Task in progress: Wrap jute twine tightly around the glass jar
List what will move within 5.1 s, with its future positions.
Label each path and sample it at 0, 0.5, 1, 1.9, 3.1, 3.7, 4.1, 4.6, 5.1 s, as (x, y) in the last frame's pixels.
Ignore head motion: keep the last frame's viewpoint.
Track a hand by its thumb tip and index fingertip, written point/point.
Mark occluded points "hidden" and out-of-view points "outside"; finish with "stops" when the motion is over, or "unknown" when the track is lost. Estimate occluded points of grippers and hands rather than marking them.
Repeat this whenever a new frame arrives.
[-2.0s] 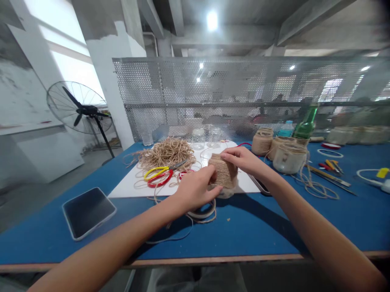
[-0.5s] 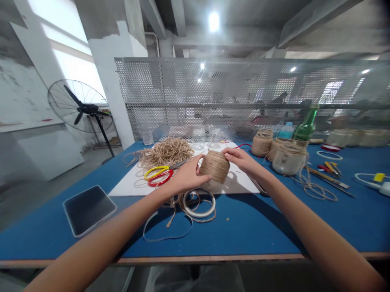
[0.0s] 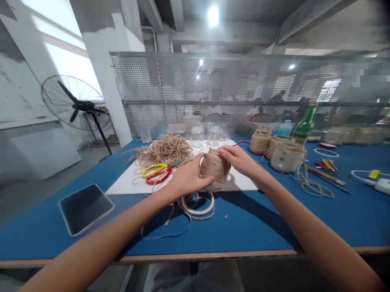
twine-wrapped glass jar: (214, 170) (216, 170) (217, 171) (218, 174) stops
left hand: (213, 178)/(207, 156) (211, 178)/(210, 156) (211, 178)/(209, 156) (218, 186)/(210, 156) (211, 181)/(210, 155) stops
right hand: (220, 152)/(216, 157) (223, 152)/(220, 156) (224, 153)/(221, 156) (215, 160)/(226, 165) (224, 153)/(225, 161) (221, 156)/(222, 164) (217, 161)/(221, 164) (221, 160)/(219, 162) (226, 162)/(223, 163)

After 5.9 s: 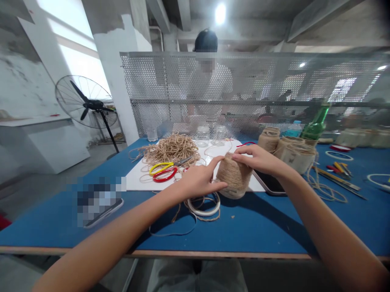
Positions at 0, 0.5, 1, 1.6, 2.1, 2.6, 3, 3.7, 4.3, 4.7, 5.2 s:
twine-wrapped glass jar: (234, 176) (227, 170) (228, 170) (227, 170) (226, 170) (224, 170) (224, 169) (226, 170) (225, 169) (222, 169) (226, 171)
left hand: (226, 186)/(224, 158) (220, 181)/(218, 154) (219, 178)/(223, 156) (218, 177)/(219, 155) (219, 178)/(216, 157) (217, 176)/(215, 158) (219, 176)/(216, 158) (222, 178)/(217, 159) (219, 176)/(214, 158) (219, 177)/(212, 159) (226, 181)/(214, 157)
right hand: (233, 156)/(242, 164) (234, 156)/(239, 164) (233, 154)/(235, 163) (233, 154)/(238, 162) (232, 155)/(238, 164) (229, 185)/(228, 147) (230, 181)/(227, 152) (233, 151)/(239, 161) (234, 152)/(232, 160) (232, 153)/(226, 156) (232, 150)/(236, 160)

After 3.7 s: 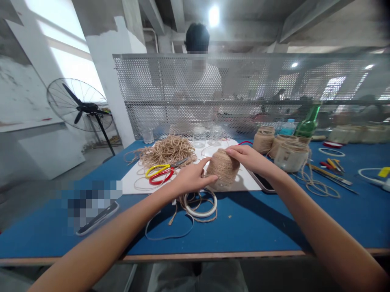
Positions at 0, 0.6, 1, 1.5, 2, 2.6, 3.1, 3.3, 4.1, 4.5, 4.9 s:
left hand: (218, 178)/(213, 159) (215, 177)/(210, 158) (215, 177)/(208, 159) (222, 181)/(210, 158) (215, 178)/(212, 159) (218, 181)/(210, 161) (223, 185)/(211, 159) (224, 185)/(213, 159) (218, 184)/(213, 160) (220, 183)/(211, 163) (222, 185)/(213, 159)
right hand: (228, 151)/(234, 160) (229, 152)/(228, 160) (228, 153)/(222, 156) (227, 150)/(232, 160) (228, 151)/(233, 160) (228, 152)/(224, 159) (226, 150)/(235, 163) (225, 153)/(234, 162) (228, 153)/(232, 163) (227, 152)/(225, 160) (226, 153)/(222, 158)

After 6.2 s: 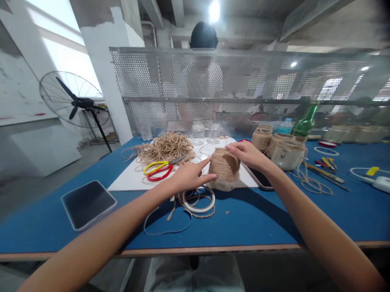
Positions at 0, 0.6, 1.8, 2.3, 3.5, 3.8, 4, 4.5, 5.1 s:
left hand: (216, 177)/(214, 159) (216, 178)/(211, 159) (217, 178)/(208, 156) (213, 176)/(208, 156) (215, 178)/(210, 159) (214, 178)/(210, 158) (214, 178)/(210, 158) (213, 172)/(203, 160) (214, 174)/(202, 166)
right hand: (226, 148)/(232, 159) (226, 150)/(232, 160) (224, 151)/(218, 154) (225, 150)/(218, 153) (223, 151)/(229, 161) (225, 150)/(231, 161) (226, 150)/(232, 161) (226, 149)/(226, 158) (226, 151)/(225, 159)

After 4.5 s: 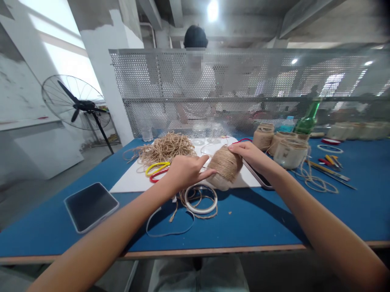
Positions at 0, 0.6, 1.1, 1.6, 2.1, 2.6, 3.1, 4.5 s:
left hand: (215, 172)/(205, 160) (216, 174)/(204, 166) (216, 175)/(205, 168) (217, 176)/(205, 164) (218, 178)/(205, 163) (211, 173)/(205, 160) (209, 172)/(201, 161) (216, 175)/(205, 170)
right hand: (228, 149)/(228, 157) (228, 150)/(226, 158) (228, 151)/(229, 160) (229, 143)/(239, 157) (226, 149)/(227, 159) (226, 151)/(225, 159) (226, 152)/(229, 160) (228, 151)/(224, 159)

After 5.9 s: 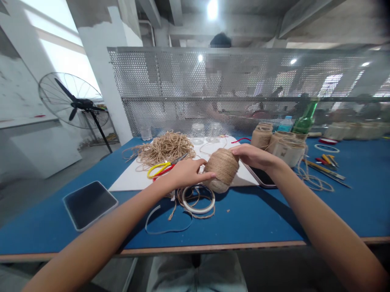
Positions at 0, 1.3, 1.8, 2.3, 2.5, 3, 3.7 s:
twine-wrapped glass jar: (221, 170) (222, 172) (223, 171) (221, 170) (221, 171) (222, 172) (229, 173)
yellow and red scissors: (164, 170) (164, 170) (164, 170) (167, 170) (169, 169) (167, 147) (137, 124)
left hand: (216, 175)/(207, 166) (216, 177)/(209, 166) (218, 175)/(208, 167) (183, 162)/(174, 164) (167, 173)/(163, 170) (166, 148)/(162, 140) (135, 128)/(134, 118)
right hand: (231, 155)/(228, 161) (239, 157)/(227, 160) (229, 155)/(227, 161) (228, 161)/(226, 163) (229, 161)/(226, 163) (230, 162)/(227, 164) (233, 162)/(230, 163)

